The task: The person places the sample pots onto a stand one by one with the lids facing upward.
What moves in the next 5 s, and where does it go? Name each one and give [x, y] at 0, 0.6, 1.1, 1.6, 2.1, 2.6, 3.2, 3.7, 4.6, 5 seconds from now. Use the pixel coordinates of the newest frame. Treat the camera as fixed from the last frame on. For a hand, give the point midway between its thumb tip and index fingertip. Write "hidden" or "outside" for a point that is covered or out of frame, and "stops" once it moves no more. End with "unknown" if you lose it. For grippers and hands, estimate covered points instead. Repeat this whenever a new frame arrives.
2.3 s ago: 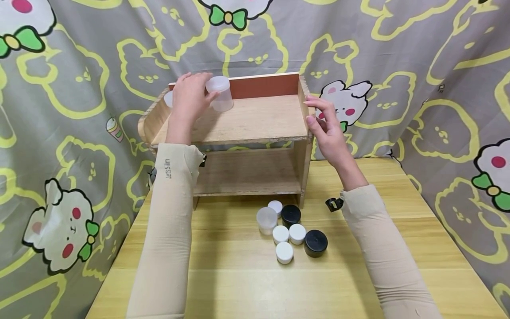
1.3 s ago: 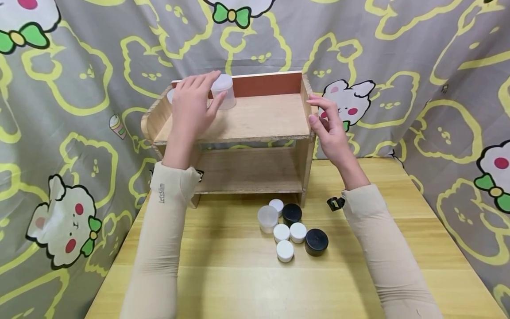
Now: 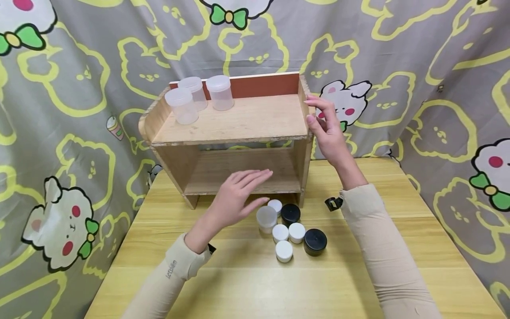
translucent plastic pot: [267, 220] [267, 220] [267, 219] [267, 219] [268, 219] [268, 219] [268, 213] [264, 198] [253, 173] [248, 154]
left hand: [270, 187] [272, 216] [270, 219] [271, 219] [271, 220] [270, 218] [270, 211] [266, 199] [253, 171] [247, 153]

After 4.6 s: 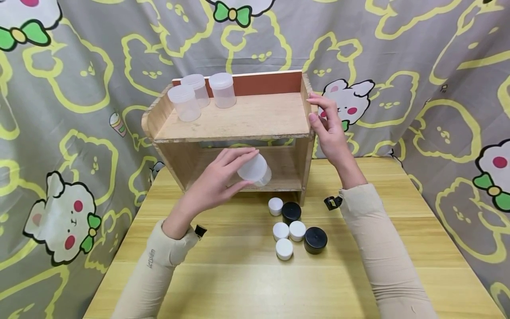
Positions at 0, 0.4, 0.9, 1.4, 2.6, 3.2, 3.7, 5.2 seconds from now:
translucent plastic pot: [255, 169] [249, 150] [229, 118] [212, 99] [217, 101] stops
left hand: [255, 169] [249, 150] [227, 115] [211, 92] [213, 89] stops

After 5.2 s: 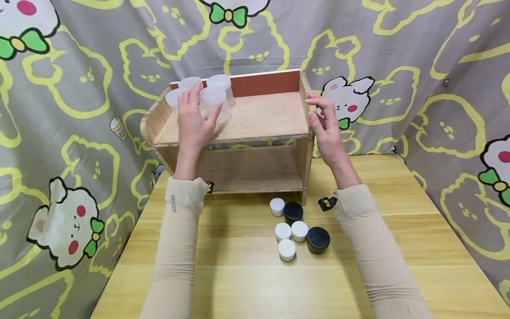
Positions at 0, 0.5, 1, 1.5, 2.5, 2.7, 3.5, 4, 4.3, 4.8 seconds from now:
small white pot: [283, 232] [283, 232] [283, 232] [283, 232] [283, 232] [283, 232] [282, 233] [278, 224] [275, 215] [273, 196]
left hand: [210, 90] [210, 110] [265, 173] [281, 211] [285, 233] [286, 234] [286, 233] [282, 224] [278, 214] [275, 195]

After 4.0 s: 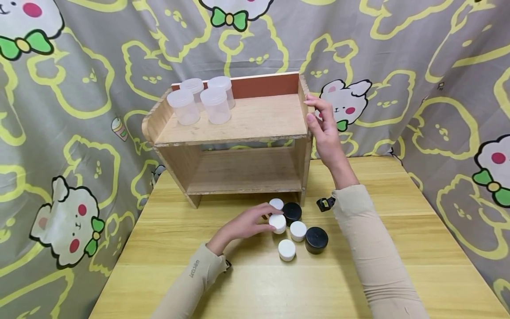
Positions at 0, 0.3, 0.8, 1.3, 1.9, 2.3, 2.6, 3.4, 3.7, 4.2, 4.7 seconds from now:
translucent plastic pot: [216, 105] [216, 105] [216, 105] [216, 105] [216, 105] [216, 105] [216, 105] [212, 104] [209, 105] stops
small white pot: [277, 223] [275, 214] [272, 194] [271, 171] [261, 131] [254, 105] [255, 98] [256, 93] [250, 94] [246, 94] [243, 95]
left hand: [281, 223] [277, 214] [274, 194] [271, 171] [262, 130] [257, 103] [257, 95] [257, 85] [251, 86] [244, 85] [242, 85]

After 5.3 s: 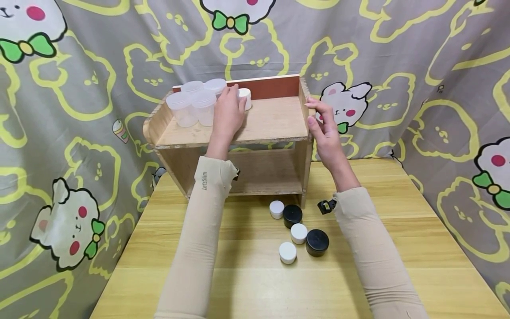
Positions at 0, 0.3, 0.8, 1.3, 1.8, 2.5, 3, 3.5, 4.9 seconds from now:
small white pot: [288, 253] [288, 253] [288, 253] [288, 253] [288, 253] [288, 253] [288, 253] [288, 254] [276, 207]
left hand: [241, 89] [242, 91] [253, 99] [266, 144] [284, 197] [294, 247] [293, 254] [294, 255] [282, 208]

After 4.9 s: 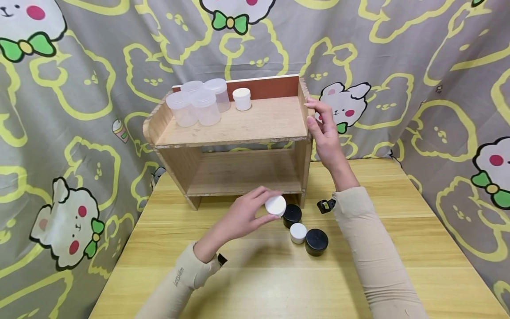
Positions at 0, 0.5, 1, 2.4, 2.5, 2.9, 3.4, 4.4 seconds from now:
small white pot: [276, 206] [271, 182] [262, 149] [241, 103] stops
left hand: [281, 208] [277, 181] [264, 146] [244, 95] [244, 95] [242, 98] stops

